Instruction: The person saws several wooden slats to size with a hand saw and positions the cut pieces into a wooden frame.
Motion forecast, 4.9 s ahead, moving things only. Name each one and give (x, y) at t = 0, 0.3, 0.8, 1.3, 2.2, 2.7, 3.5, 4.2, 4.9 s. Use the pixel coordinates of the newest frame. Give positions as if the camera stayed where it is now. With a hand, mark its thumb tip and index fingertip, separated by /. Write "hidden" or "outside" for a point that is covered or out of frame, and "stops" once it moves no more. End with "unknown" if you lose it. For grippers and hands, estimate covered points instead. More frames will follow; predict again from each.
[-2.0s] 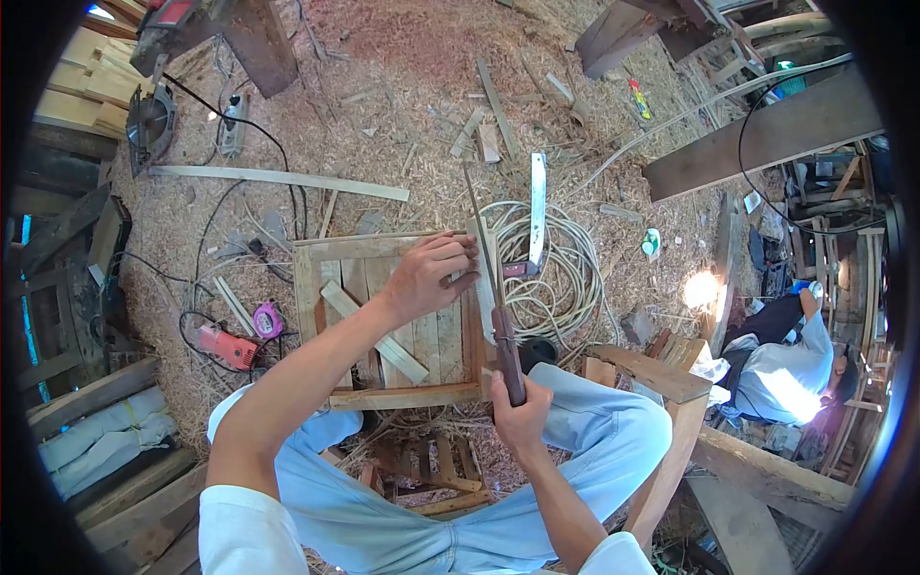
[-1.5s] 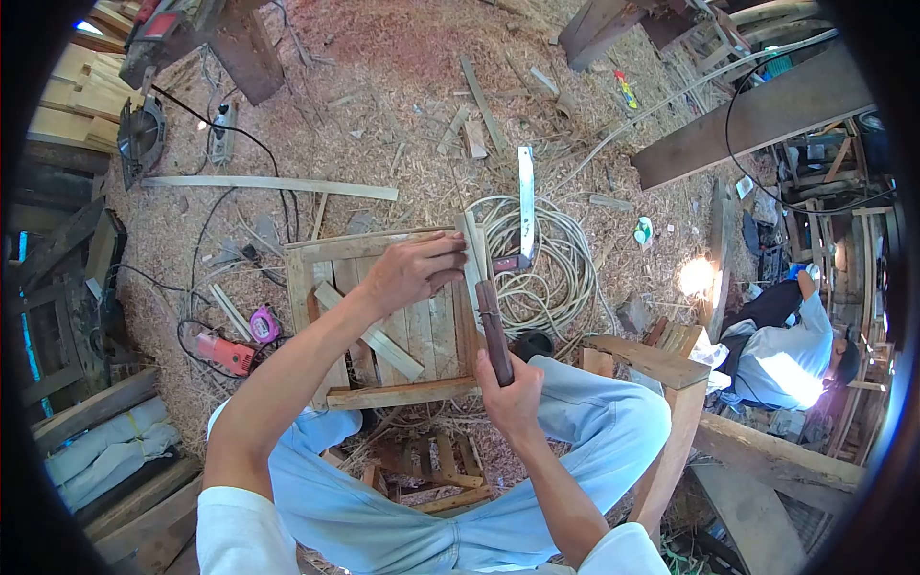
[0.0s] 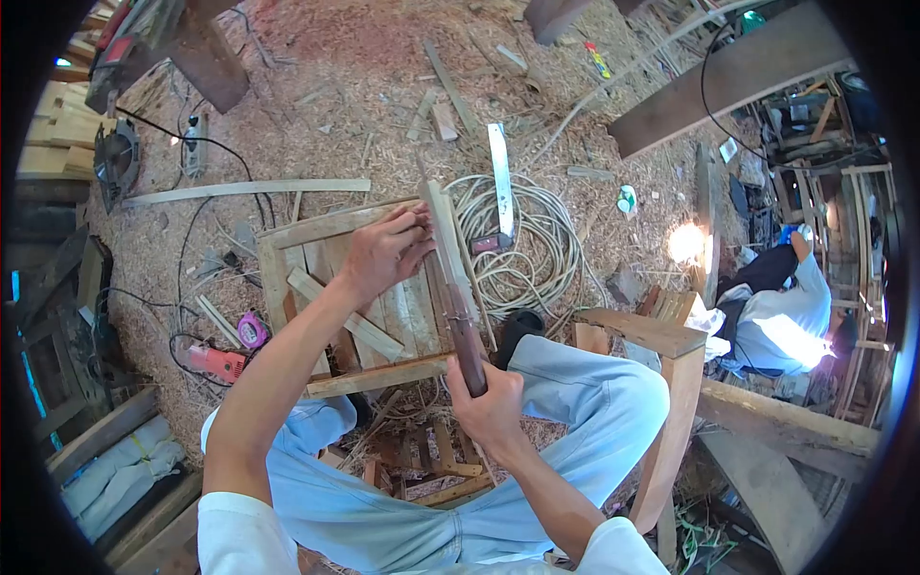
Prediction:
hand saw with brown wooden handle: (451, 280) (468, 281) (461, 285) (453, 277) (474, 297) (465, 288) (459, 274) (467, 298) (472, 300)
short pale wooden slat: (451, 247) (448, 263) (448, 265) (448, 254) (450, 267) (449, 264) (453, 254) (447, 266) (449, 263)
left hand: (431, 241)/(425, 231) (435, 249)/(427, 241) (432, 248)/(427, 244) (433, 249)/(429, 244) (433, 246)/(427, 245) (432, 246)/(427, 246) (433, 245)/(428, 243) (430, 248)/(424, 243) (451, 263)/(438, 257)
right hand: (455, 358)/(466, 384) (474, 353)/(484, 379) (468, 362)/(482, 388) (457, 354)/(470, 376) (481, 374)/(494, 398) (474, 376)/(489, 403) (467, 351)/(483, 379) (477, 386)/(491, 410) (486, 383)/(498, 409)

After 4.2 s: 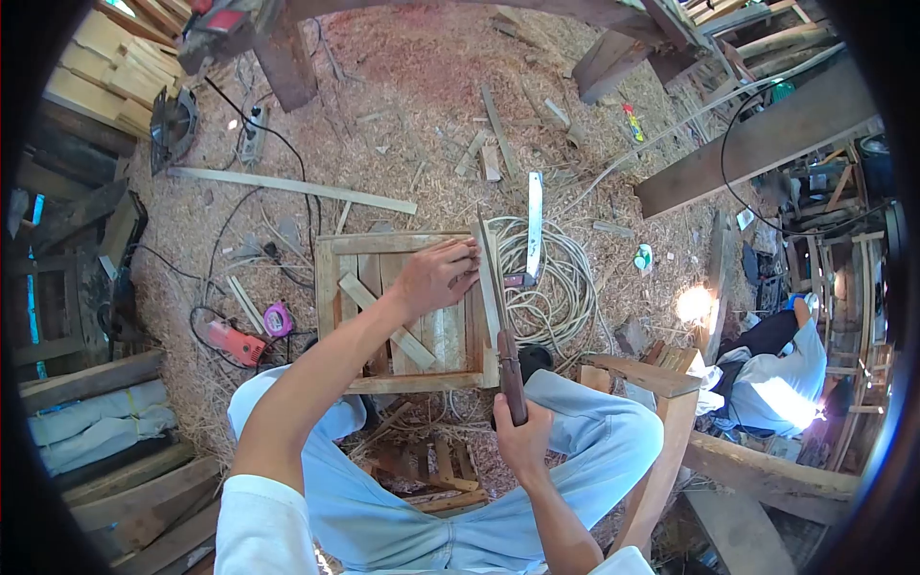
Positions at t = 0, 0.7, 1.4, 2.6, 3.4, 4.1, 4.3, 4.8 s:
hand saw with brown wooden handle: (502, 316) (507, 317) (455, 325) (425, 244) (420, 205) (448, 292) (444, 295) (421, 196)
short pale wooden slat: (487, 287) (486, 288) (434, 282) (429, 279) (434, 283) (437, 289) (438, 289) (429, 260)
left hand: (475, 270)/(470, 265) (488, 287)/(477, 281) (433, 286)/(417, 267) (433, 327)/(439, 296) (434, 326)/(439, 295) (436, 325)/(443, 293) (435, 326)/(442, 293) (430, 308)/(438, 285)
right hand: (499, 392)/(507, 417) (508, 389)/(514, 416) (461, 390)/(470, 411) (432, 297)/(439, 326) (435, 227)/(440, 261) (468, 351)/(468, 385) (458, 353)/(458, 382) (426, 213)/(430, 251)

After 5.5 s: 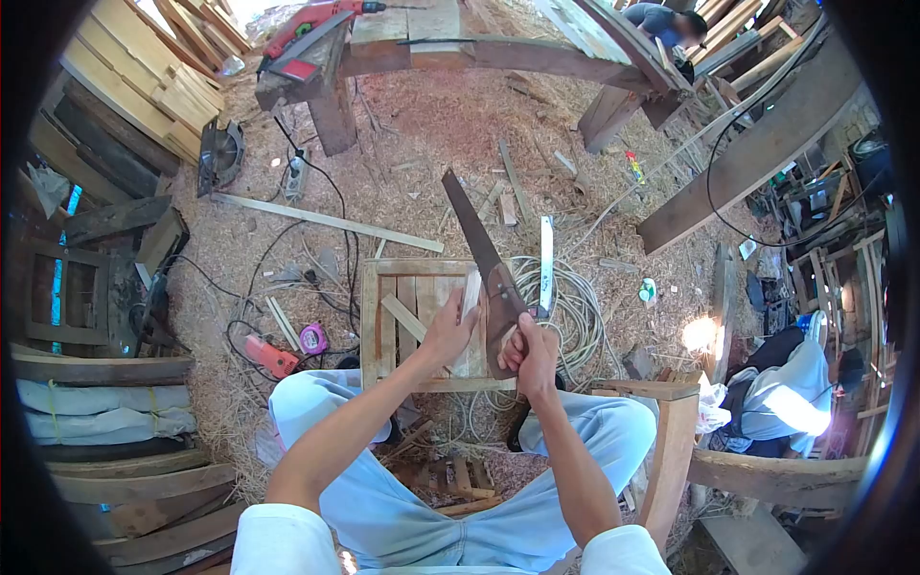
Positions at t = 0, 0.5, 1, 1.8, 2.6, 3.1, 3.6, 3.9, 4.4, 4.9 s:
hand saw with brown wooden handle: (487, 263) (521, 250) (545, 244) (552, 233) (515, 268) (533, 270) (521, 269) (512, 281) (540, 250) (546, 244)
short pale wooden slat: (469, 302) (467, 272) (485, 275) (514, 305) (485, 325) (483, 285) (478, 289) (475, 291) (490, 277) (507, 329)
left hand: (470, 301)/(462, 286) (443, 280)/(474, 256) (477, 293)/(485, 257) (510, 322)/(512, 288) (486, 305)/(482, 302) (485, 266)/(480, 259) (477, 273)/(467, 254) (480, 278)/(462, 242) (484, 284)/(484, 266) (511, 342)/(523, 319)
right hand: (527, 309)/(522, 345) (595, 304)/(588, 341) (597, 305)/(586, 341) (538, 305)/(543, 300) (528, 318)/(529, 345) (545, 320)/(540, 346) (534, 319)/(533, 347) (525, 325)/(524, 349) (538, 313)/(536, 323) (523, 325)/(530, 316)

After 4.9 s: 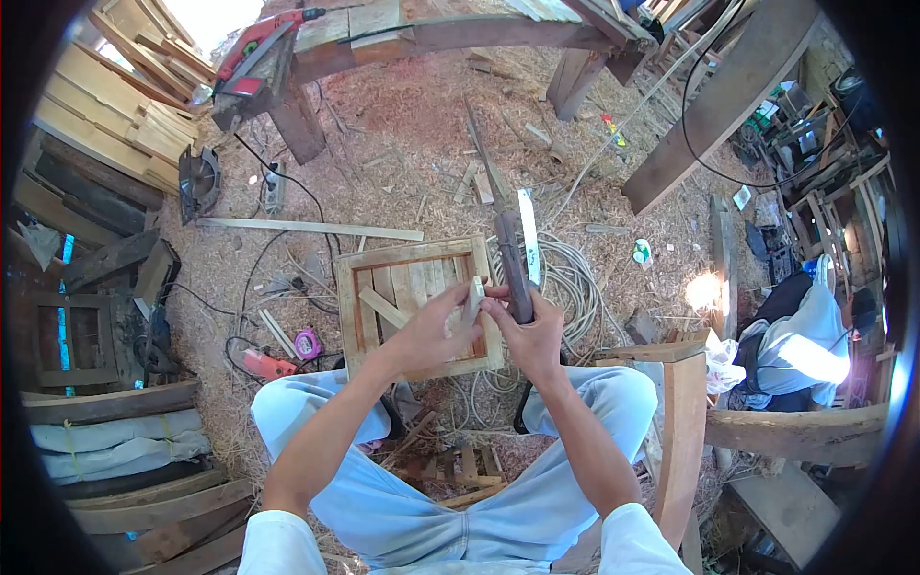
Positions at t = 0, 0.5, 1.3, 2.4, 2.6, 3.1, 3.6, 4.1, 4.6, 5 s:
hand saw with brown wooden handle: (499, 208) (472, 237) (455, 285) (436, 293) (427, 256) (435, 280) (430, 264) (447, 308) (437, 253) (471, 231)
short pale wooden slat: (471, 303) (447, 284) (439, 284) (438, 285) (436, 284) (437, 282) (435, 276) (441, 283) (444, 287) (453, 288)
left hand: (478, 317)/(489, 291) (443, 250)/(435, 244) (435, 297)/(428, 266) (434, 300)/(427, 267) (433, 301)/(429, 267) (436, 299)/(428, 262) (436, 298)/(429, 263) (433, 300)/(428, 267) (424, 305)/(432, 285) (448, 288)/(440, 250)
right hand: (487, 297)/(495, 287) (490, 294)/(495, 318) (468, 340)/(474, 362) (440, 341)/(452, 365) (434, 298)/(449, 323) (438, 328)/(449, 349) (433, 308)/(444, 327) (450, 342)/(454, 355) (441, 296)/(450, 315) (480, 269)/(486, 294)

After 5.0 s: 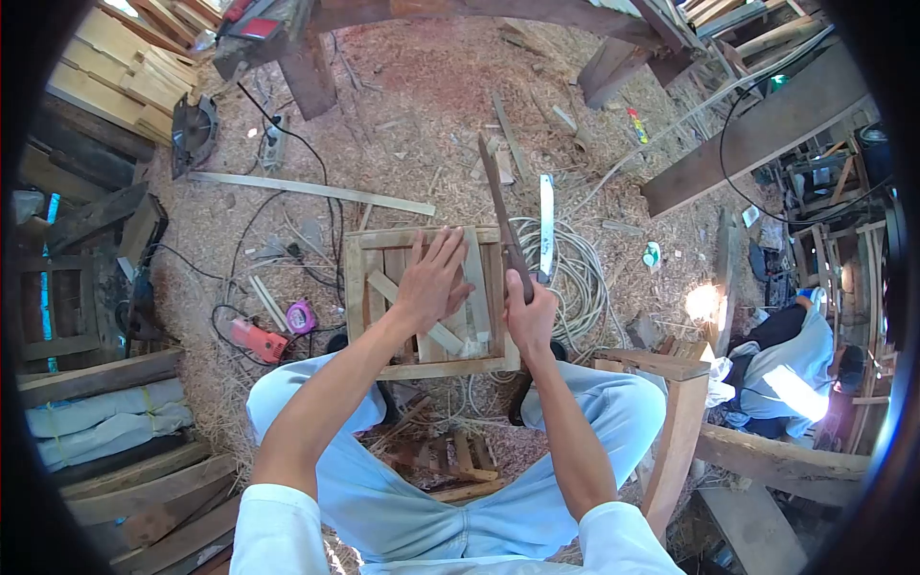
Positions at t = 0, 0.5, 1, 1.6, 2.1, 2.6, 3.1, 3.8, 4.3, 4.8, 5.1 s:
hand saw with brown wooden handle: (505, 223) (547, 253) (526, 240) (464, 249) (453, 265) (449, 272) (442, 270) (435, 265) (423, 223) (423, 217) (438, 264)
short pale wooden slat: (476, 282) (481, 283) (440, 250) (439, 257) (440, 260) (438, 259) (435, 257) (435, 255) (432, 245) stops
left hand: (470, 281)/(467, 239) (476, 266)/(473, 219) (433, 220)/(416, 179) (444, 270)/(426, 227) (434, 280)/(428, 252) (433, 285)/(432, 259) (428, 283)/(431, 267) (425, 284)/(432, 267) (418, 287)/(432, 265) (414, 281)/(428, 264) (422, 271)/(432, 255)
right hand: (512, 267)/(511, 293) (555, 304)/(549, 336) (538, 296)/(537, 329) (485, 304)/(497, 325) (472, 320)/(483, 343) (460, 330)/(471, 354) (454, 329)/(462, 353) (443, 319)/(455, 341) (429, 269)/(439, 291) (427, 260)/(435, 277) (444, 321)/(455, 343)

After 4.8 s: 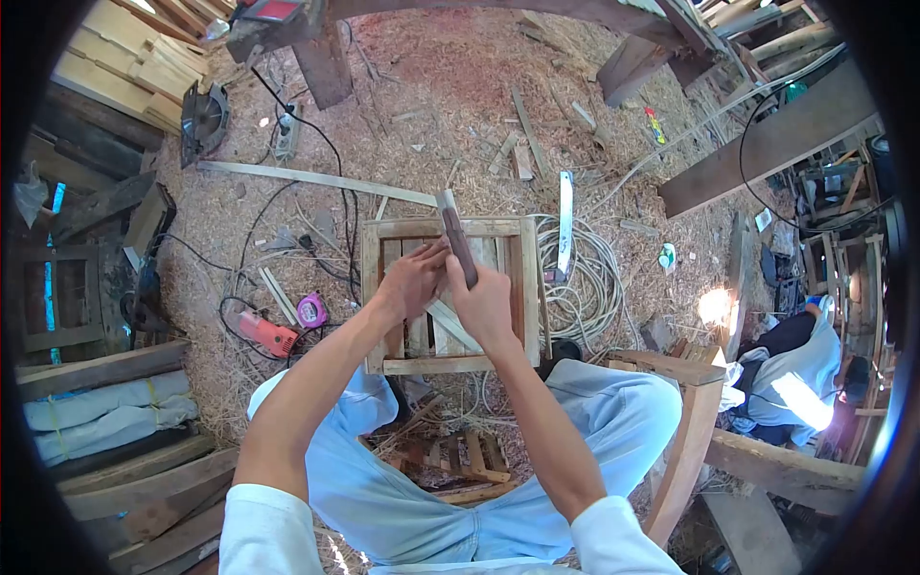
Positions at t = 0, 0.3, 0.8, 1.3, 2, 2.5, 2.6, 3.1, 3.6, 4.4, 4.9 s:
hand saw with brown wooden handle: (448, 211) (462, 261) (463, 251) (545, 276) (561, 245) (546, 256) (543, 255) (543, 254) (588, 250) (588, 287) (587, 284)
short pale wooden slat: (450, 237) (455, 241) (453, 243) (515, 284) (518, 260) (524, 260) (523, 260) (521, 264) (540, 297) (506, 290) (527, 324)
left hand: (434, 277)/(448, 260) (443, 267)/(452, 250) (444, 278)/(450, 257) (511, 274)/(505, 265) (508, 247)/(496, 244) (506, 260)/(513, 240) (510, 252)/(510, 236) (507, 213)/(499, 206) (548, 256)/(525, 224) (510, 251)/(504, 243) (541, 290)/(525, 284)
right hand: (452, 256)/(459, 274) (468, 320)/(477, 343) (471, 304)/(481, 333) (554, 334)/(543, 363) (570, 294)/(565, 318) (554, 304)/(553, 334) (551, 304)/(550, 334) (551, 306)/(546, 339) (592, 300)/(577, 331) (592, 340)/(573, 371) (588, 338)/(572, 368)

